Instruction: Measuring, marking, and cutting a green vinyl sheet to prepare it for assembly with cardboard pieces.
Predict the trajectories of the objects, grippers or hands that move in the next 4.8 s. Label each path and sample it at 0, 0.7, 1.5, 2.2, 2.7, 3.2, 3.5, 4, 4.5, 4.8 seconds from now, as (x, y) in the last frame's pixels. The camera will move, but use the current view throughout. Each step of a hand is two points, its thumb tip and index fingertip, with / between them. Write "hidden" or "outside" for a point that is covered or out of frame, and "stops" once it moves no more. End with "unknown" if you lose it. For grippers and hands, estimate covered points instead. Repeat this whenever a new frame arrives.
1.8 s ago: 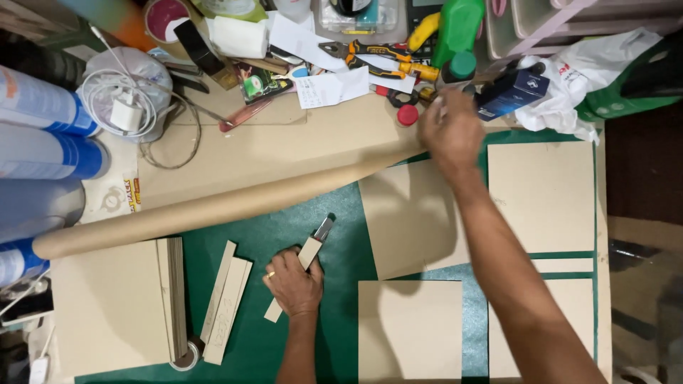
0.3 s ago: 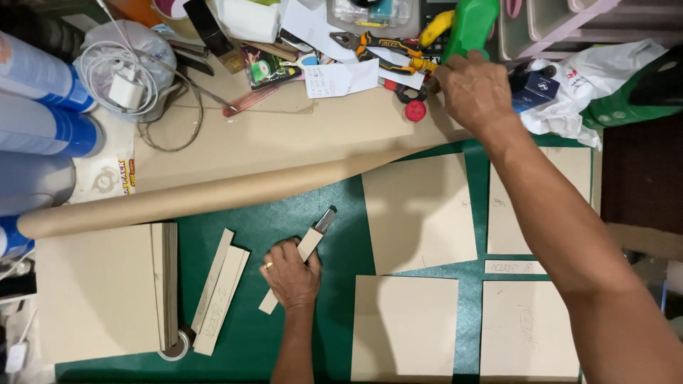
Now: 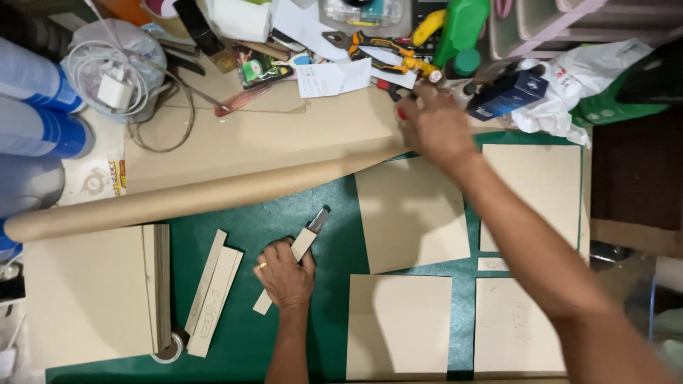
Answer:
small jar with red lid: (403, 111) (435, 97) stops
utility knife: (317, 222) (311, 223) (304, 218) (356, 235) (362, 232) (360, 230) (363, 229) (367, 228) (411, 238) (481, 249)
narrow cardboard strip: (285, 271) (281, 271) (280, 270) hidden hidden hidden hidden hidden (382, 266) (466, 250)
square cardboard panel: (411, 213) (411, 213) (411, 213) (417, 206) (414, 199) stops
left hand: (302, 245)/(289, 246) (302, 244)/(285, 246) (303, 246)/(283, 249) (369, 251)/(364, 248) (366, 249)/(365, 249) (362, 248)/(361, 248) (364, 249)/(362, 246) (367, 247)/(364, 238) (395, 265)/(398, 236) (460, 266)/(460, 251)
right hand: (412, 120)/(405, 102) (456, 144)/(453, 144) (518, 237)/(514, 241) (451, 266)/(458, 251) (447, 253)/(455, 242) (442, 252)/(451, 242) (442, 250)/(451, 240) (442, 251)/(452, 240) (483, 264)/(487, 251) (580, 263)/(580, 259)

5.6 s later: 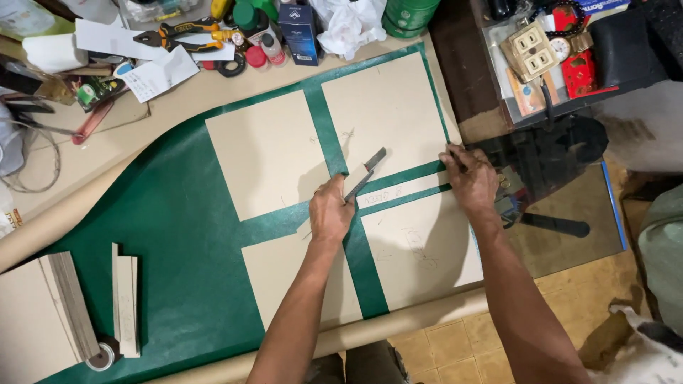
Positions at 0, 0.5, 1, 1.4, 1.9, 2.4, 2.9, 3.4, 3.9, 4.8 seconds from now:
utility knife: (361, 179) (360, 178) (358, 177) (358, 178) (358, 175) (356, 183) (372, 209) (374, 205) (381, 220) (381, 218)
narrow cardboard strip: (346, 188) (346, 186) (345, 185) (344, 185) (344, 183) (345, 191) (356, 216) (356, 213) (341, 234) (339, 231)
left hand: (350, 198)/(345, 187) (348, 197)/(343, 188) (347, 196)/(342, 191) (347, 197)/(342, 193) (346, 195)/(342, 192) (345, 206)/(341, 201) (352, 230)/(350, 206) (350, 225)/(350, 204) (348, 221)/(354, 217) (348, 219)/(353, 214)
right hand: (441, 156)/(450, 148) (441, 155)/(446, 145) (439, 156)/(445, 145) (439, 155)/(446, 144) (438, 156)/(445, 144) (459, 165)/(463, 155) (455, 177)/(459, 170) (451, 175)/(453, 168) stops

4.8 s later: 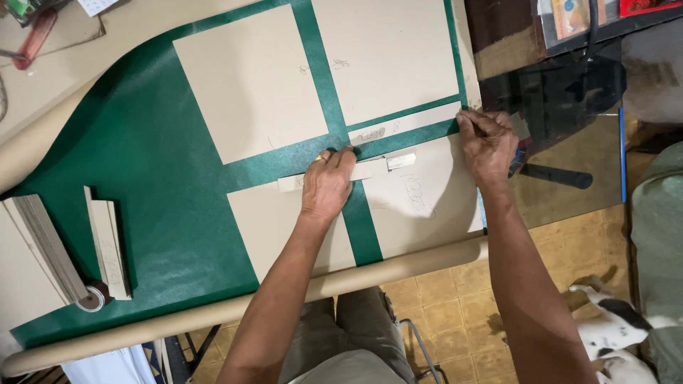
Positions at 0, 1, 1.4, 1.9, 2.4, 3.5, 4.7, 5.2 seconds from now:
utility knife: (379, 162) (380, 165) (385, 222) (384, 208) (384, 209) (383, 207) (273, 169) (252, 145)
narrow cardboard strip: (333, 176) (332, 179) (342, 225) (338, 212) (338, 213) (337, 213) (232, 201) (219, 179)
left hand: (342, 163)/(348, 158) (341, 168)/(349, 159) (354, 212)/(359, 212) (353, 206)/(356, 202) (352, 206)/(355, 204) (350, 215)/(356, 201) (253, 197)/(241, 166) (237, 179)/(222, 148)
right hand: (459, 115)/(462, 109) (463, 115)/(466, 109) (472, 171)/(477, 168) (471, 159)/(471, 157) (471, 160)/(471, 159) (475, 162)/(475, 155) (372, 180)/(370, 176) (312, 139)/(312, 126)

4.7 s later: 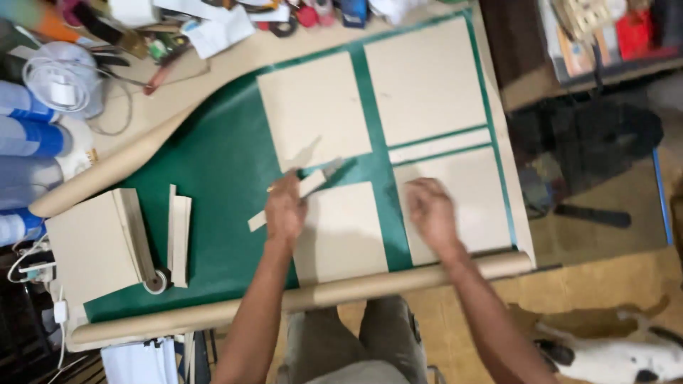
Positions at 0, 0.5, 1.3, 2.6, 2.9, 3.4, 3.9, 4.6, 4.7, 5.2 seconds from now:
utility knife: (323, 176) (307, 156) (266, 175) (286, 194) (297, 191) (295, 193) (294, 190) (284, 230) (284, 228) (263, 196)
narrow cardboard strip: (287, 201) (274, 182) (248, 228) (326, 168) stops
left hand: (304, 199)/(298, 171) (291, 185)/(283, 157) (259, 185)/(276, 189) (277, 208)/(276, 183) (283, 207)/(282, 179) (281, 206)/(282, 179) (280, 206)/(282, 178) (293, 233)/(296, 225) (293, 232)/(296, 224) (269, 197)/(271, 193)
right hand: (411, 186)/(408, 183) (359, 152)/(360, 141) (319, 187)/(319, 180) (380, 173)/(385, 163) (375, 174)/(374, 160) (377, 178)/(373, 158) (376, 176)/(372, 158) (391, 220)/(390, 212) (390, 220)/(391, 213) (379, 187)/(379, 180)

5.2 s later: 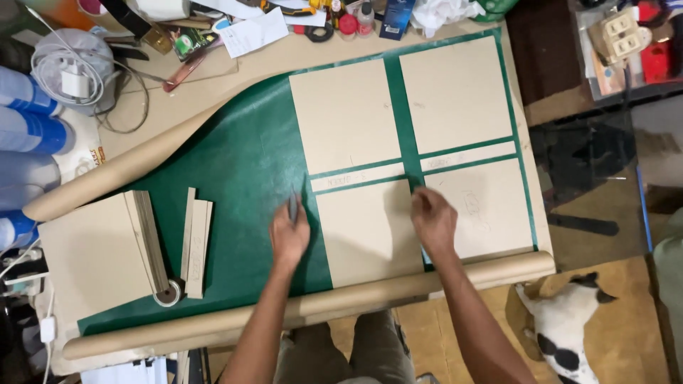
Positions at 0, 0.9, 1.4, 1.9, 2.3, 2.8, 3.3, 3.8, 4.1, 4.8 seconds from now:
utility knife: (293, 207) (308, 171) (310, 171) (308, 171) (312, 198) (318, 197) (318, 199) (308, 235) (320, 254) (326, 258)
left hand: (302, 208)/(300, 204) (309, 182)/(308, 162) (310, 183)/(309, 162) (309, 182)/(306, 163) (308, 210)/(308, 190) (310, 214)/(313, 189) (309, 215)/(315, 190) (312, 242)/(313, 228) (324, 259)/(326, 247) (319, 274)/(324, 258)
right hand: (416, 199)/(415, 193) (396, 154)/(395, 139) (397, 155)/(393, 141) (407, 152)/(404, 135) (412, 184)/(409, 166) (414, 188)/(407, 170) (413, 187)/(406, 169) (417, 225)/(420, 212) (420, 247)/(423, 237) (426, 257)/(428, 250)

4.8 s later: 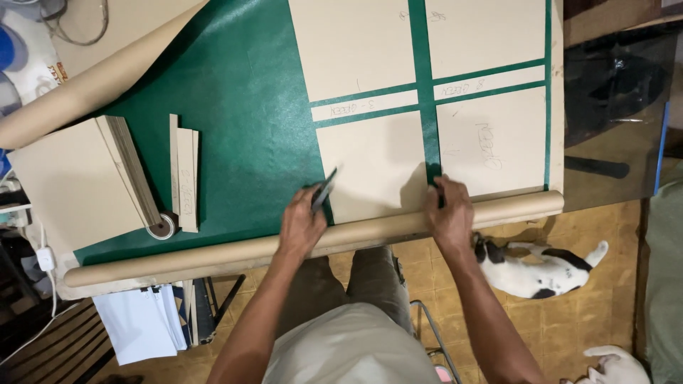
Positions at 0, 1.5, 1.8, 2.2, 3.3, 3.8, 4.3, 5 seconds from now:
utility knife: (323, 191) (236, 268) (235, 265) (262, 255) (160, 222) (159, 250) (167, 214) (48, 225)
green vinyl sheet with rolled edges: (263, 128) (274, 144) (274, 144) (275, 139) (278, 136) (274, 142) stops
small roll of tape: (161, 227) (161, 227) (161, 227) (161, 227) (156, 237) (156, 266) (151, 267) (144, 269)
left hand: (317, 207)/(322, 191) (241, 291)/(229, 258) (237, 290)/(224, 260) (253, 281)/(248, 255) (173, 234)/(160, 236) (172, 266)/(154, 268) (177, 225)/(169, 221) (80, 222)/(57, 224)
right hand: (430, 191)/(433, 184) (403, 261)/(401, 237) (407, 260)/(402, 237) (407, 258)/(402, 235) (361, 260)/(357, 240) (360, 263)/(364, 247) (323, 251)/(326, 240) (131, 207)/(137, 196)

